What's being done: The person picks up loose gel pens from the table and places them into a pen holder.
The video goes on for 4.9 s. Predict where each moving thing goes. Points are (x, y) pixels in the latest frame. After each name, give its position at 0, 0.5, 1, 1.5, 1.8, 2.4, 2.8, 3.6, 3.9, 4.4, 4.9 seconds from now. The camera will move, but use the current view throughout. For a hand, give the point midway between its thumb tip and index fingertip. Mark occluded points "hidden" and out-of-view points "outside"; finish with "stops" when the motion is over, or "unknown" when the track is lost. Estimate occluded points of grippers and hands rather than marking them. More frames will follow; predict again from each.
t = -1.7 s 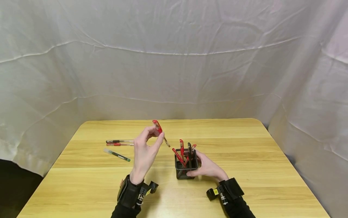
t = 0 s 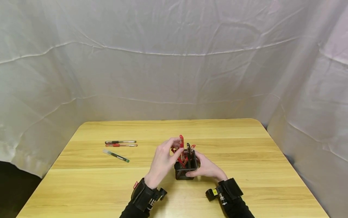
green pen with translucent cap: (116, 156) (116, 156) (116, 156) (116, 156) (116, 156) (116, 156) (117, 156) (115, 161) (114, 161) (114, 155) (114, 147)
left hand: (184, 146) (183, 143) (173, 138) (159, 142) (145, 143) (116, 147) (116, 152) (115, 158) (114, 158) (111, 151) (113, 141)

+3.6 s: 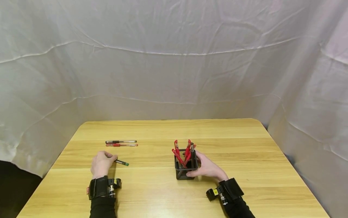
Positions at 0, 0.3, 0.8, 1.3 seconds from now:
green pen with translucent cap: (116, 160) (115, 161) (115, 155) (115, 146)
left hand: (115, 158) (114, 158) (111, 151) (114, 141)

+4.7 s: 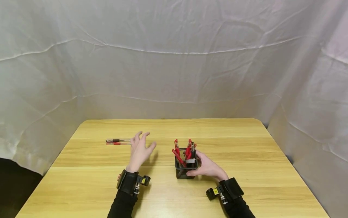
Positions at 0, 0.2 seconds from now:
left hand: (154, 138) (145, 142)

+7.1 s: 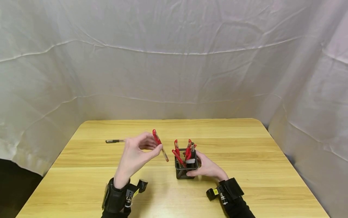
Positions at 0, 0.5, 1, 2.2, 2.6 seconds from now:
red gel pen: (161, 146) (175, 153) (180, 158) (186, 166) (186, 166)
left hand: (162, 146) (174, 152) (180, 156) (158, 150) (147, 147)

